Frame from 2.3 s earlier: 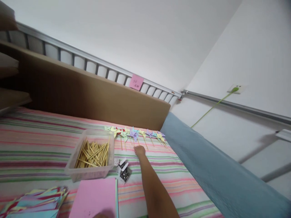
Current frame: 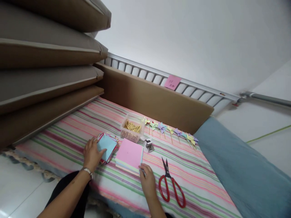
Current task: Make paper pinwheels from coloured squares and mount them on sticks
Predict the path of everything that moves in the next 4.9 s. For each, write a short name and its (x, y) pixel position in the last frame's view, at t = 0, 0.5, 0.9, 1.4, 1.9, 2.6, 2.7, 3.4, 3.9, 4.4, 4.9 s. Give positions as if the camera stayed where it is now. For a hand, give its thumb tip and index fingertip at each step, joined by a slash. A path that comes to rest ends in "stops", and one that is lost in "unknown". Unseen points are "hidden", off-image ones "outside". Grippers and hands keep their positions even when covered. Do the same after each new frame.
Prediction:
light blue paper square: (107, 147) (107, 146) (105, 146) (128, 141) (126, 141) (124, 142) (124, 142) (126, 148) (126, 147) (126, 147) (124, 145)
red-handled scissors: (169, 179) (169, 179) (169, 179) (168, 178) (167, 177) (139, 166) (137, 167) (135, 171) stops
left hand: (104, 147)/(99, 140) (103, 147)/(101, 142) (103, 146)/(101, 148) (130, 143)/(129, 138) (124, 137)/(124, 135) (126, 137)/(126, 137) (126, 137)/(126, 137) (128, 141)/(128, 140) (129, 141)/(129, 141) (129, 141)/(128, 140) (127, 139)/(126, 138)
right hand: (141, 170)/(138, 167) (142, 170)/(138, 167) (162, 172)/(159, 167) (168, 186)/(171, 178) (167, 183)/(172, 177) (134, 170)/(131, 163) (136, 168)/(130, 166) (131, 170)/(128, 172) (129, 169)/(129, 171) (129, 172)/(129, 172) (130, 177)/(129, 173)

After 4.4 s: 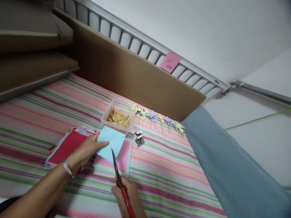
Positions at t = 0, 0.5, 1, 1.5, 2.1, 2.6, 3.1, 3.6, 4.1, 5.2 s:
light blue paper square: (110, 144) (108, 140) (116, 167) (129, 163) (107, 141) (105, 144) (107, 146) (107, 147) (107, 147) (112, 159)
red-handled scissors: (120, 183) (120, 184) (146, 170) (149, 169) (132, 176) (123, 186) (122, 186) (123, 187) (122, 186) (147, 165)
left hand: (111, 142)/(111, 140) (109, 139)/(108, 136) (117, 164)/(119, 160) (126, 159)/(130, 158) (110, 141)/(111, 138) (107, 143)/(109, 140) (108, 146)/(110, 143) (109, 146)/(111, 143) (109, 147)/(111, 142) (113, 159)/(117, 156)
right hand: (111, 186)/(111, 182) (113, 191)/(111, 185) (135, 172)/(139, 159) (141, 168)/(144, 159) (125, 178)/(123, 169) (115, 195)/(115, 189) (114, 193)/(114, 188) (114, 194)/(114, 189) (114, 192)/(114, 188) (135, 166)/(138, 156)

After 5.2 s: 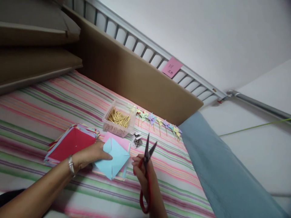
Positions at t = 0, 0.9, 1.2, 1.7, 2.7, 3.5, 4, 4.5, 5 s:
light blue paper square: (112, 158) (119, 150) (110, 139) (106, 139) (107, 142) (106, 142) (106, 141) (113, 163) (127, 162)
red-handled scissors: (146, 165) (137, 161) (131, 169) (126, 177) (123, 178) (122, 178) (123, 179) (144, 163) (144, 164)
left hand: (114, 158)/(117, 155) (122, 150)/(124, 146) (114, 140)/(114, 139) (110, 139)/(112, 136) (110, 143)/(113, 140) (109, 142)/(112, 140) (109, 142)/(112, 139) (114, 163)/(118, 161) (124, 159)/(127, 160)
right hand: (134, 166)/(137, 157) (128, 158)/(132, 152) (123, 169)/(123, 161) (119, 185)/(117, 178) (114, 184)/(113, 179) (114, 184)/(113, 179) (119, 186)/(114, 178) (137, 163)/(137, 156) (135, 163)/(138, 156)

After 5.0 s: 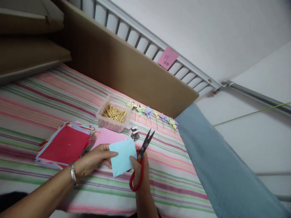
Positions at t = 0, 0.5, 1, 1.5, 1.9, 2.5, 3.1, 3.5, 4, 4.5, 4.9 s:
light blue paper square: (123, 157) (111, 142) (101, 136) (101, 136) (102, 137) (102, 137) (102, 136) (101, 135) (111, 160) (124, 153) (112, 144)
red-handled scissors: (140, 157) (131, 158) (123, 168) (119, 171) (119, 171) (119, 171) (119, 171) (119, 174) (137, 164) (140, 158) (129, 160)
left hand: (119, 154)/(123, 155) (115, 142)/(116, 138) (104, 135)/(106, 135) (103, 136)/(106, 135) (103, 138)/(105, 137) (103, 138)/(107, 135) (103, 137)/(106, 136) (103, 135)/(104, 134) (111, 160)/(114, 159) (120, 152)/(124, 154) (115, 144)/(117, 142)
right hand: (131, 157)/(134, 150) (121, 157)/(125, 149) (115, 172)/(114, 166) (111, 179)/(110, 173) (111, 179)/(110, 173) (110, 177)/(109, 173) (109, 177)/(109, 174) (114, 180)/(110, 174) (126, 166)/(129, 152) (132, 157)/(135, 149) (120, 159)/(124, 151)

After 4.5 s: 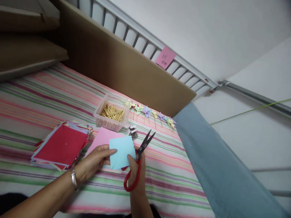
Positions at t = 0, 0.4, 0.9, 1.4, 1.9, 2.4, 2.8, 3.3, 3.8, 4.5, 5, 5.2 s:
light blue paper square: (122, 152) (111, 143) (101, 135) (101, 135) (101, 136) (101, 136) (101, 136) (99, 134) (101, 133) (111, 136) (116, 144) (117, 142)
red-handled scissors: (138, 157) (128, 159) (121, 168) (119, 171) (119, 170) (118, 170) (118, 170) (123, 175) (146, 166) (148, 163) stops
left hand: (119, 150)/(122, 152) (113, 143)/(115, 141) (103, 135)/(105, 134) (102, 136)/(103, 134) (103, 137)/(104, 136) (102, 137)/(104, 136) (102, 137)/(104, 135) (102, 135)/(103, 132) (100, 133)/(103, 131) (110, 136)/(113, 137) (104, 142)/(115, 137) (105, 143)/(116, 138)
right hand: (130, 156)/(133, 148) (119, 158)/(122, 150) (113, 171)/(112, 167) (112, 175)/(110, 173) (110, 175)/(109, 172) (110, 175)/(109, 175) (109, 175)/(109, 176) (125, 183)/(117, 177) (141, 164)/(141, 156) (124, 140)/(125, 137) (134, 140)/(120, 139) (131, 142)/(122, 139)

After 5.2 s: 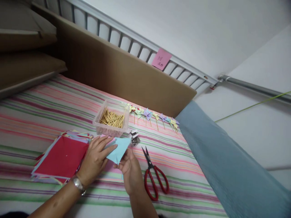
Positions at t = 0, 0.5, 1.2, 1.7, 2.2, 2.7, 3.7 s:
light blue paper square: (118, 150) (122, 148) (114, 151) (105, 148) (105, 149) (107, 148) (110, 148)
left hand: (105, 152)/(117, 146) (112, 158)/(121, 147) (110, 145)/(116, 144) (107, 143)/(108, 140) (109, 147)/(109, 141) (109, 147)/(111, 142) (111, 150)/(108, 149)
right hand: (131, 149)/(122, 146) (123, 154)/(126, 143) (122, 159)/(115, 152) (117, 160)/(112, 157) (117, 161)/(114, 155) (117, 160)/(112, 159) (112, 160)/(111, 162)

